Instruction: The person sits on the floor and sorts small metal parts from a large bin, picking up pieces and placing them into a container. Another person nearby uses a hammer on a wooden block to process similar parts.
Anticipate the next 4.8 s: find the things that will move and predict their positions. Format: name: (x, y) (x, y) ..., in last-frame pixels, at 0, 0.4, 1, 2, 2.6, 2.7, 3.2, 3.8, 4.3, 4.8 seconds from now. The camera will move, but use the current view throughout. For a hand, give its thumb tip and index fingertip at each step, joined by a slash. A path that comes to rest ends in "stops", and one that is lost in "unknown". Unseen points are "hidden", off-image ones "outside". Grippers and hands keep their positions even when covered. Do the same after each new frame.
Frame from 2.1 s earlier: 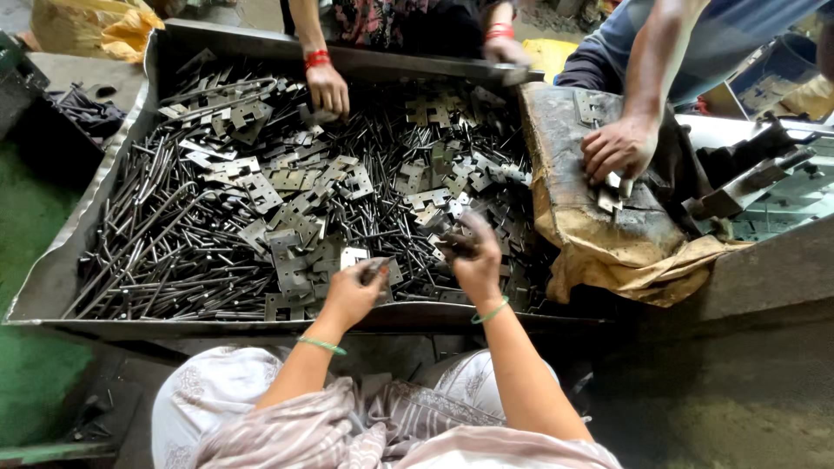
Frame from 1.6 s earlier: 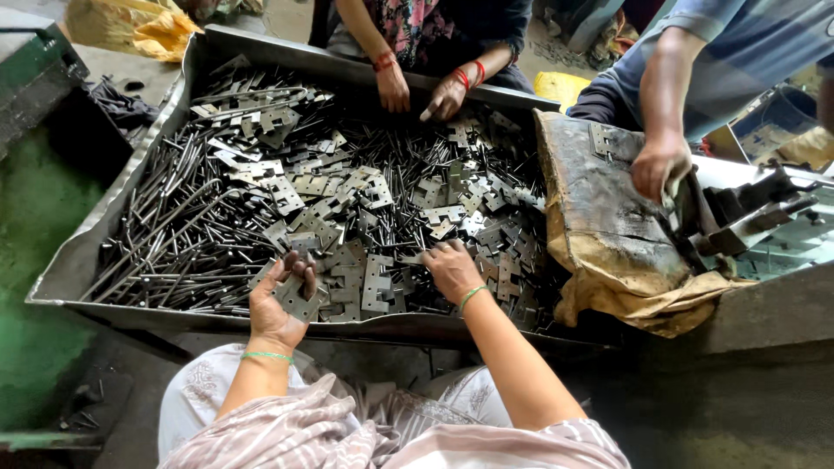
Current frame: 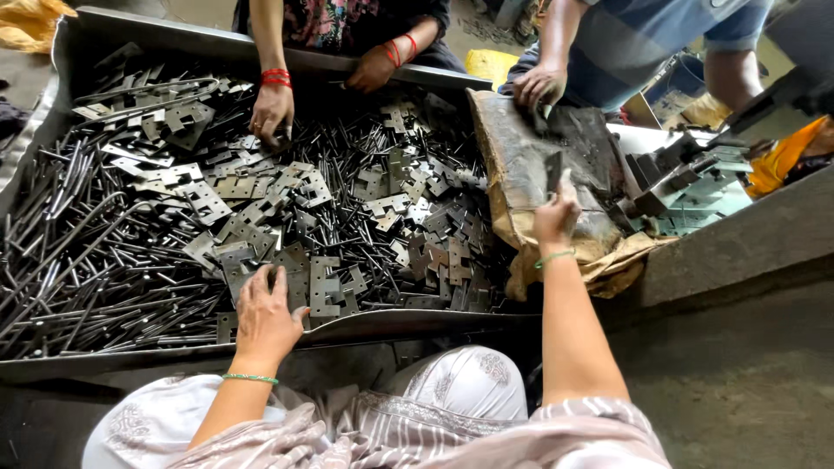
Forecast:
steel hinge leaf: (554, 175) (554, 199) (554, 199) hidden hidden hidden hidden hidden hidden hidden
dark steel hinge leaf: (555, 169) (581, 200) (581, 200) hidden hidden hidden hidden hidden hidden hidden
steel hinge leaf: hidden hidden hidden (276, 301) (261, 337) (293, 340) (314, 346) (556, 195) (554, 205) (554, 205)
dark steel hinge leaf: hidden hidden (470, 236) hidden (401, 295) (382, 298) (334, 340) (576, 193) (583, 199) (583, 199)
dark steel hinge leaf: hidden hidden hidden hidden hidden hidden hidden hidden (442, 251) (475, 250)
left hand: (305, 309)/(279, 268) (309, 315)/(297, 280) (314, 311)/(305, 270) (302, 305)/(304, 286) (278, 291)/(286, 274) (290, 285)/(323, 280) (317, 288)/(355, 306) (254, 285)/(218, 262) (270, 292)/(259, 267) (252, 281)/(246, 277)
right hand: (555, 204)/(555, 181) (506, 205)/(505, 187) (481, 215)/(483, 211) (415, 276)/(397, 255) (414, 311)/(405, 275) (391, 314)/(386, 272) (372, 339)/(345, 303) (562, 205)/(570, 170) (436, 256)/(448, 242) (485, 224)/(477, 218)

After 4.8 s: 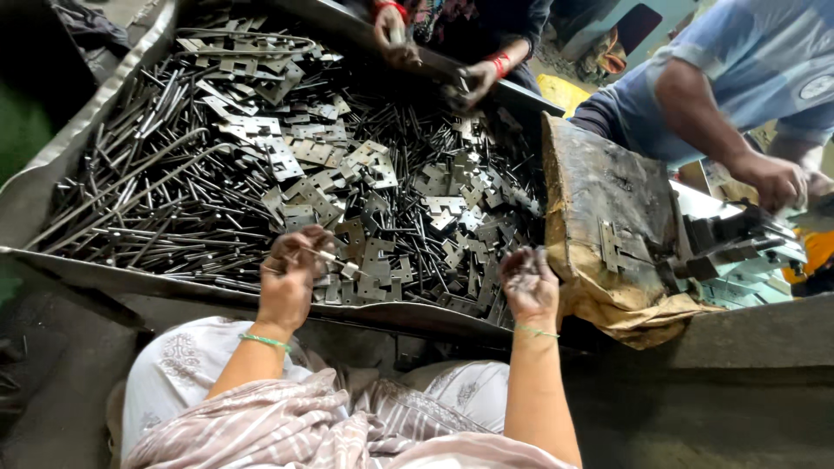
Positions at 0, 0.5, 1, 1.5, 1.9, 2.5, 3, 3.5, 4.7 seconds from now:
steel hinge leaf: (326, 257) (286, 265) (299, 276) (344, 289) (533, 222) (613, 237) (613, 237) hidden hidden
dark steel hinge leaf: (524, 271) (476, 277) (419, 285) (350, 294) (535, 215) (636, 241) (636, 241) hidden hidden
steel hinge leaf: hidden hidden hidden hidden hidden hidden (313, 251) (308, 246) (297, 224)
left hand: (312, 248)/(308, 243) (277, 241)/(290, 220) (298, 245)/(310, 234) (324, 259)/(352, 263) (326, 257)/(302, 226) (328, 266)/(301, 236) (326, 266)/(306, 240) (319, 258)/(299, 236) (298, 243)/(287, 238)
right hand: (536, 247)/(529, 240) (428, 265)/(427, 230) (435, 252)/(444, 228) (362, 311)/(350, 276) (542, 241)/(546, 222) (539, 237)/(530, 210) (476, 253)/(467, 251) (461, 255)/(471, 231) (445, 278)/(443, 258)

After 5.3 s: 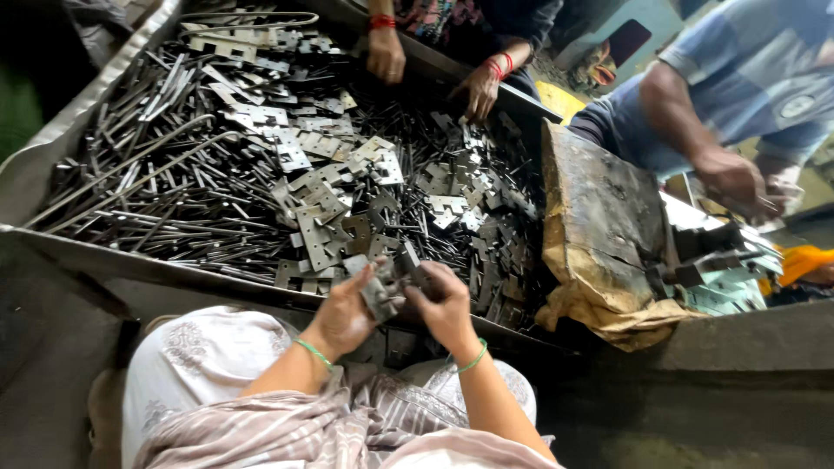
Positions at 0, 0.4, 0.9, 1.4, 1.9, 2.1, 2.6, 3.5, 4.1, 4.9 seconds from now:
steel hinge leaf: (373, 289) (385, 270) (602, 241) (607, 250) hidden hidden hidden hidden hidden hidden
dark steel hinge leaf: (416, 270) (427, 260) (621, 252) (629, 255) hidden hidden hidden hidden hidden hidden
steel hinge leaf: hidden hidden hidden (326, 262) (326, 243) (312, 228) (295, 237) (378, 269) (613, 246) (617, 254)
dark steel hinge leaf: hidden hidden hidden (461, 281) (477, 296) (483, 260) (457, 265) (392, 277) (630, 258) (636, 257)
left hand: (363, 265)/(384, 259) (398, 294)/(388, 255) (326, 258)/(291, 226) (328, 287)/(331, 265) (328, 248)/(326, 244) (260, 218)/(262, 219) (287, 237)/(298, 206) (370, 264)/(384, 264) (318, 287)/(289, 266) (343, 290)/(325, 272)
right hand: (408, 294)/(415, 266) (445, 277)/(441, 260) (598, 260)/(607, 240) (462, 286)/(461, 276) (476, 301)/(481, 286) (490, 272)/(494, 260) (448, 248)/(436, 231) (396, 297)/(397, 270) (614, 261)/(628, 242) (505, 265)/(505, 250)

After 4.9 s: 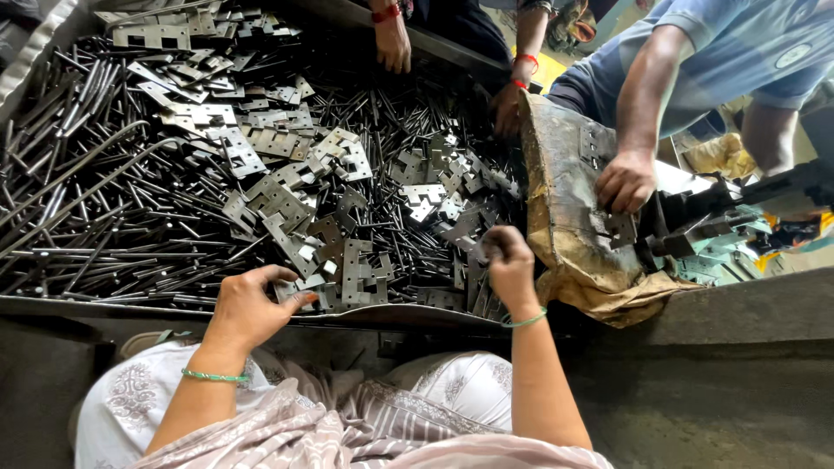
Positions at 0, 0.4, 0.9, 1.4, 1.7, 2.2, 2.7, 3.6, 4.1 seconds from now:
steel hinge leaf: (298, 288) (300, 285) (286, 270) (251, 265) (335, 289) (415, 268) (601, 217) (597, 224) hidden
dark steel hinge leaf: (485, 249) (503, 222) (479, 244) (456, 265) (400, 273) (424, 279) (608, 224) (617, 229) hidden
steel hinge leaf: hidden hidden hidden hidden hidden hidden (239, 232) (165, 223) (238, 224)
dark steel hinge leaf: hidden hidden hidden hidden hidden hidden hidden (460, 230) (432, 279)
left hand: (312, 299)/(291, 280) (311, 284)/(291, 273) (291, 283)/(290, 273) (300, 289)/(293, 241) (341, 269)/(355, 253) (315, 254)/(278, 220) (254, 239)/(234, 224) (198, 216)/(151, 179) (228, 220)/(231, 215)
right hand: (485, 249)/(484, 233) (493, 225)/(480, 207) (429, 248)/(415, 231) (461, 279)/(456, 258) (408, 301)/(409, 259) (436, 278)/(428, 253) (586, 238)/(610, 212) (472, 238)/(452, 220) (444, 274)/(445, 265)

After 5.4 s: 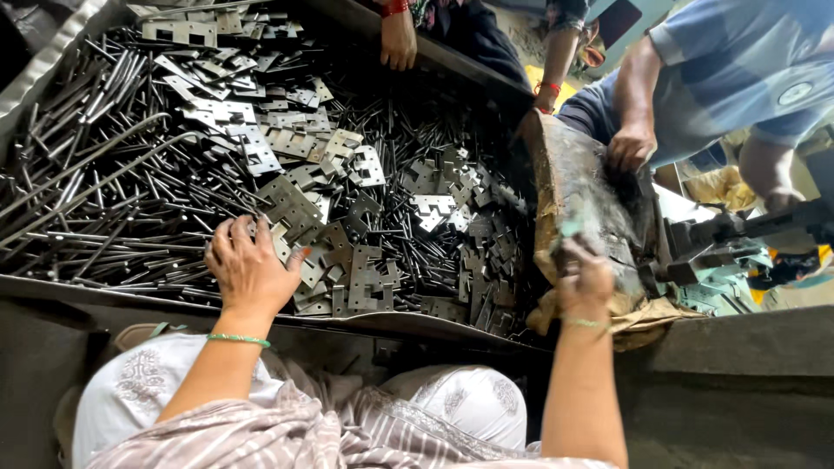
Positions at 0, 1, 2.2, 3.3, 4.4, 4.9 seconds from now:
steel hinge leaf: (569, 237) (596, 250) hidden hidden hidden hidden
dark steel hinge leaf: (573, 248) (615, 253) hidden hidden hidden hidden
steel hinge leaf: hidden (176, 239) (338, 293) (600, 254) hidden hidden
dark steel hinge leaf: hidden (466, 259) (350, 303) (622, 261) hidden hidden
steel hinge leaf: hidden hidden hidden (315, 258) (210, 234) (337, 294)
dark steel hinge leaf: hidden hidden hidden (487, 272) (477, 286) (377, 279)
left hand: (303, 251)/(260, 220) (194, 219)/(204, 196) (342, 268)/(357, 269) (318, 264)/(315, 258) (241, 239)/(228, 237) (330, 269)/(355, 256)
right hand: (569, 244)/(577, 231) (466, 269)/(472, 254) (365, 329)/(349, 286) (484, 272)/(492, 255) (497, 265)/(496, 258) (379, 304)/(400, 244)

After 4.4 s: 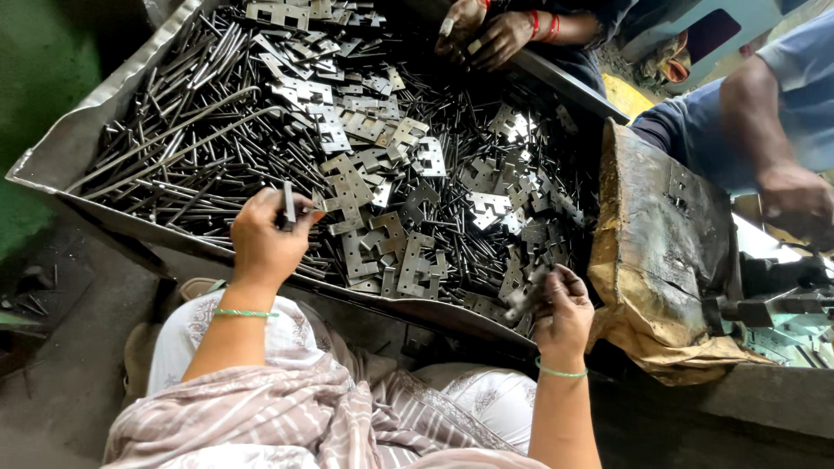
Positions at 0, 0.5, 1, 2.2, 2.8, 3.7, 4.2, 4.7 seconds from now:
steel hinge leaf: (289, 206) (394, 279) (579, 255) (675, 302) hidden hidden hidden hidden
dark steel hinge leaf: (530, 294) (434, 270) (576, 270) (691, 311) hidden hidden hidden hidden
steel hinge leaf: hidden hidden hidden (316, 212) (322, 222) (591, 247) (659, 264) (655, 268)
dark steel hinge leaf: hidden hidden hidden (521, 272) (523, 276) (590, 264) (682, 277) (682, 277)
steel hinge leaf: hidden hidden hidden hidden hidden hidden (344, 196) (345, 222)
left hand: (313, 215)/(303, 211) (389, 255)/(415, 246) (381, 254)/(362, 213) (321, 238)/(319, 234) (336, 220)/(336, 213) (377, 236)/(351, 202) (370, 252)/(371, 214) (333, 226)/(339, 216)
right hand: (555, 276)/(554, 270) (432, 296)/(460, 239) (579, 278)/(583, 253) (525, 292)/(531, 277) (540, 298)/(543, 279) (594, 282)/(601, 265) (627, 269)/(640, 261) (528, 254)/(517, 234)

